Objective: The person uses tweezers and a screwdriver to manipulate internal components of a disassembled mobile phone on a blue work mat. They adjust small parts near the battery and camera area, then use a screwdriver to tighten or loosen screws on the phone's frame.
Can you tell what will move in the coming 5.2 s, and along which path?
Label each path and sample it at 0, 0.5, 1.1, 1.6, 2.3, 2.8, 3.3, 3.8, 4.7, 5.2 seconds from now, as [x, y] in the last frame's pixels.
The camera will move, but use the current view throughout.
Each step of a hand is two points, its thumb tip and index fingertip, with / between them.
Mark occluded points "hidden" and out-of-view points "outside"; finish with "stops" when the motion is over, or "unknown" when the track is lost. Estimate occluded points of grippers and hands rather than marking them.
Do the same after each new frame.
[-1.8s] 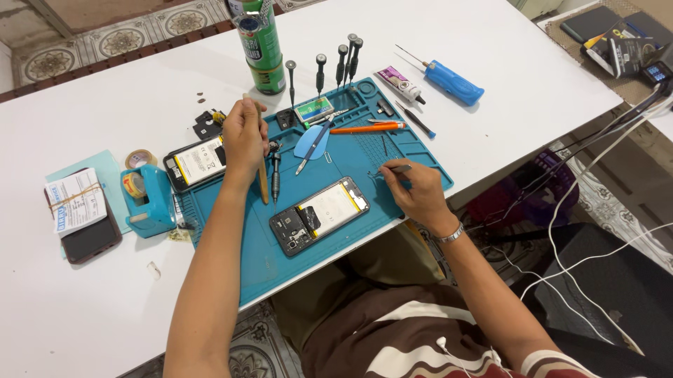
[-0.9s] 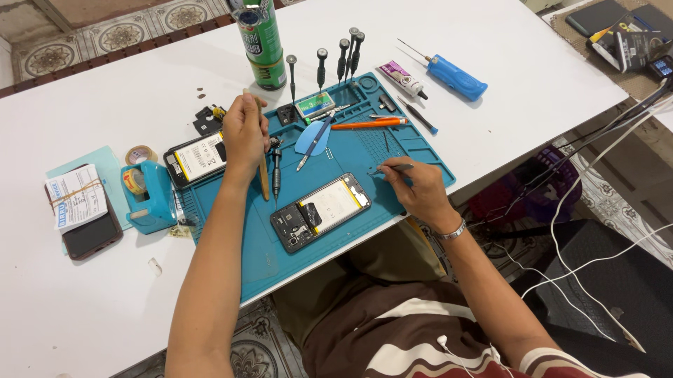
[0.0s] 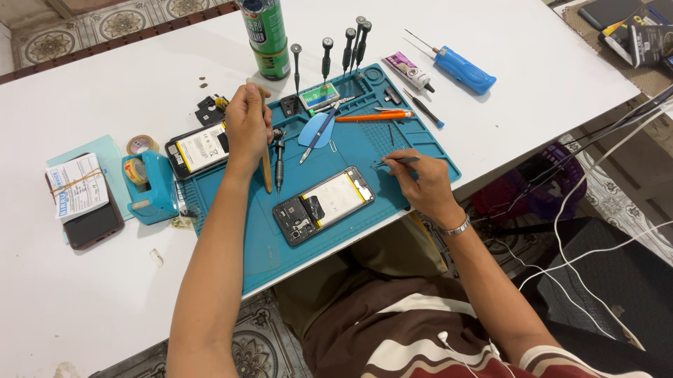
metal tweezers: [400, 161] [392, 165] [293, 236] [297, 238] [297, 231] [296, 233] [295, 236] [408, 151] [405, 162] [405, 165]
wooden-handled brush: [265, 155] [265, 161] [254, 163] [255, 163] [255, 164] [256, 165] [256, 168] [262, 164] [267, 159] [267, 158]
left hand: [249, 83]/[269, 101] [248, 86]/[266, 100] [236, 88]/[257, 101] [239, 89]/[259, 103] [239, 89]/[260, 102] [239, 91]/[260, 104] [240, 94]/[260, 107] [247, 93]/[266, 107] [254, 88]/[271, 104] [254, 89]/[272, 104]
right hand: [389, 162]/[389, 157] [387, 162]/[383, 158] [286, 234]/[278, 231] [287, 238]/[282, 233] [285, 234]/[277, 226] [285, 234]/[278, 227] [284, 236]/[278, 230] [394, 149]/[393, 144] [396, 163]/[396, 158] [398, 168]/[394, 162]

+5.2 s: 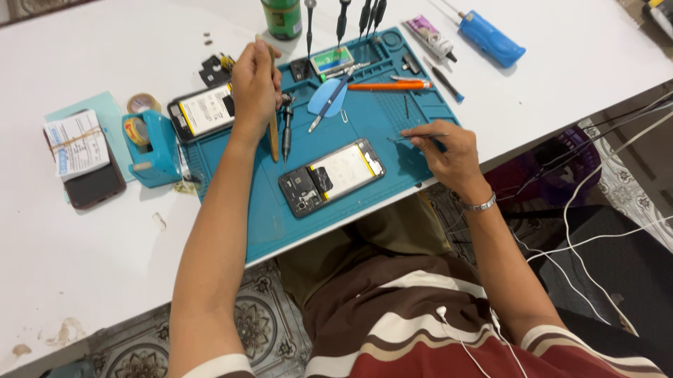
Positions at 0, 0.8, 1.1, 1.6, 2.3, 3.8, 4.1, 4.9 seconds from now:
metal tweezers: [421, 138] [423, 133] [424, 129] [428, 127] [428, 126] [310, 140] stops
right hand: [412, 140]/[409, 133] [415, 134]/[412, 130] [415, 130]/[414, 126] [418, 128]/[415, 124] [417, 127]/[413, 123] [299, 139]/[298, 136] stops

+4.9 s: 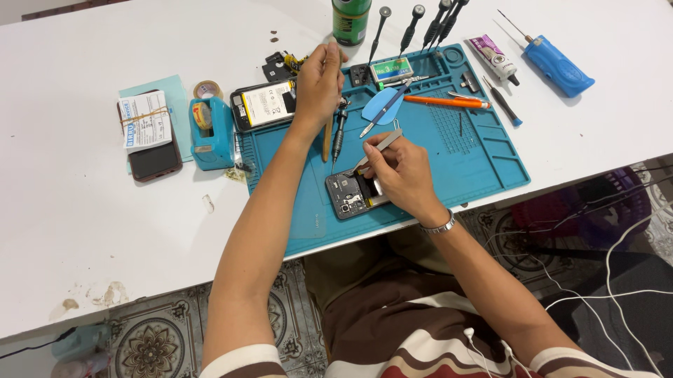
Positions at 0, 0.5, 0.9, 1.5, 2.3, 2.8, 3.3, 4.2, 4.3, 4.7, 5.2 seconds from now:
metal tweezers: [376, 149] [377, 149] [381, 148] [382, 149] [380, 153] [477, 142] [486, 146] [473, 137] stops
wooden-handled brush: [329, 125] [329, 124] [331, 122] [332, 121] [332, 125] [335, 122] [341, 117] stops
right hand: [367, 148]/[367, 147] [366, 147]/[366, 147] [370, 147]/[370, 145] [370, 147]/[370, 146] [369, 151]/[370, 150] [467, 138]/[463, 134] [477, 144]/[476, 143] [468, 130]/[462, 141] [469, 129]/[461, 140] [466, 132]/[458, 142] [464, 134]/[457, 142]

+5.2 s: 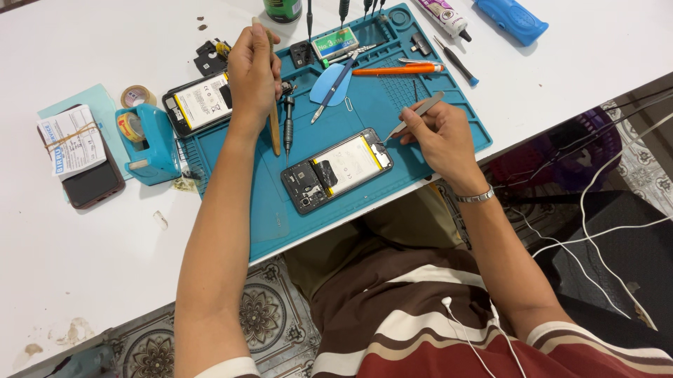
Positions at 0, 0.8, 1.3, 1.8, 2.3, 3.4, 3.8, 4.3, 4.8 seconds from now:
right hand: [405, 111]/[401, 120] [410, 119]/[407, 120] [407, 128]/[403, 127] [408, 131]/[402, 128] [408, 130]/[403, 129] [407, 110]/[404, 123] [407, 112]/[403, 122] [410, 115]/[407, 122] [409, 123]/[408, 125]

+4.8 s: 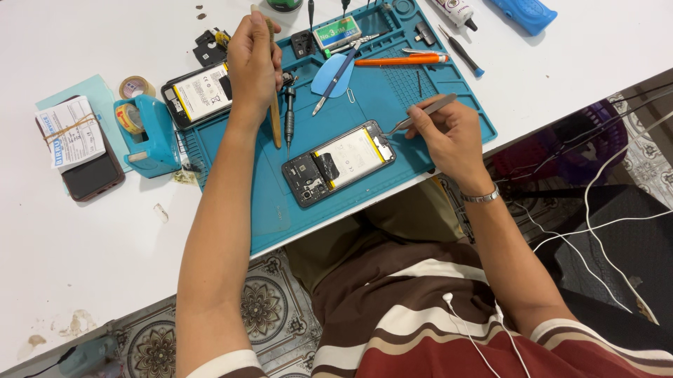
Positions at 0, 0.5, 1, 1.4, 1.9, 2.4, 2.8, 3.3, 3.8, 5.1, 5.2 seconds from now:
metal tweezers: [422, 113] [420, 120] [419, 127] [415, 134] [420, 131] [421, 127] [421, 127] [419, 128] [411, 132] [424, 94] [424, 94]
wooden-handled brush: [274, 104] [275, 105] [275, 104] [276, 105] [277, 105] [274, 103] [274, 103] [274, 104] [272, 104] [269, 71] [273, 68]
left hand: [254, 16]/[279, 36] [253, 16]/[279, 37] [255, 15]/[280, 36] [255, 15]/[281, 37] [256, 17]/[282, 37] [253, 15]/[279, 36] [253, 16]/[279, 36] [254, 16]/[278, 36] [253, 17]/[279, 37] outside outside
right hand: [412, 112]/[411, 114] [409, 120]/[408, 123] [407, 123]/[406, 123] [402, 129]/[404, 128] [408, 126]/[409, 128] [409, 125]/[407, 124] [408, 126]/[406, 127] [405, 126]/[404, 126] [396, 133]/[395, 131] [410, 77]/[429, 76] [427, 33]/[442, 33]

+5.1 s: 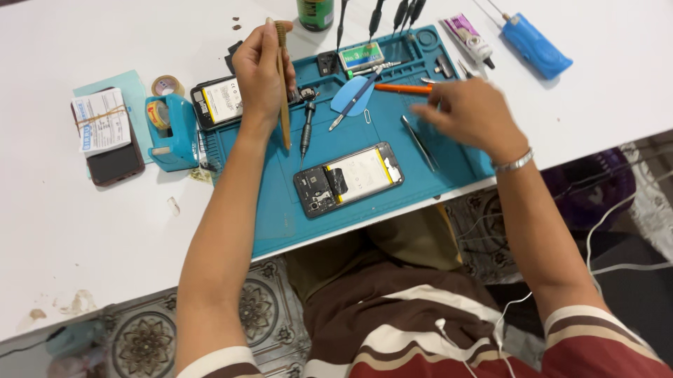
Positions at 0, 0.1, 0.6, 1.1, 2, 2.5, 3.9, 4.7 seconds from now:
wooden-handled brush: [283, 94] [287, 93] [295, 112] [287, 117] [293, 119] [291, 132] stops
dark metal precision screwdriver: [307, 127] [307, 127] [307, 127] [302, 129] [414, 125] [417, 126] [423, 122] [418, 125]
left hand: [270, 26]/[295, 30] [279, 29]/[275, 10] [300, 24]/[297, 26] [289, 21]/[287, 22] [305, 27]/[300, 28] [303, 43]/[299, 42] stops
right hand: [415, 113]/[434, 113] [436, 75]/[450, 75] [464, 71]/[467, 70] [312, 121]/[342, 124] [440, 123]/[469, 94] [435, 137]/[466, 111] [430, 140]/[462, 119] [426, 141]/[457, 122]

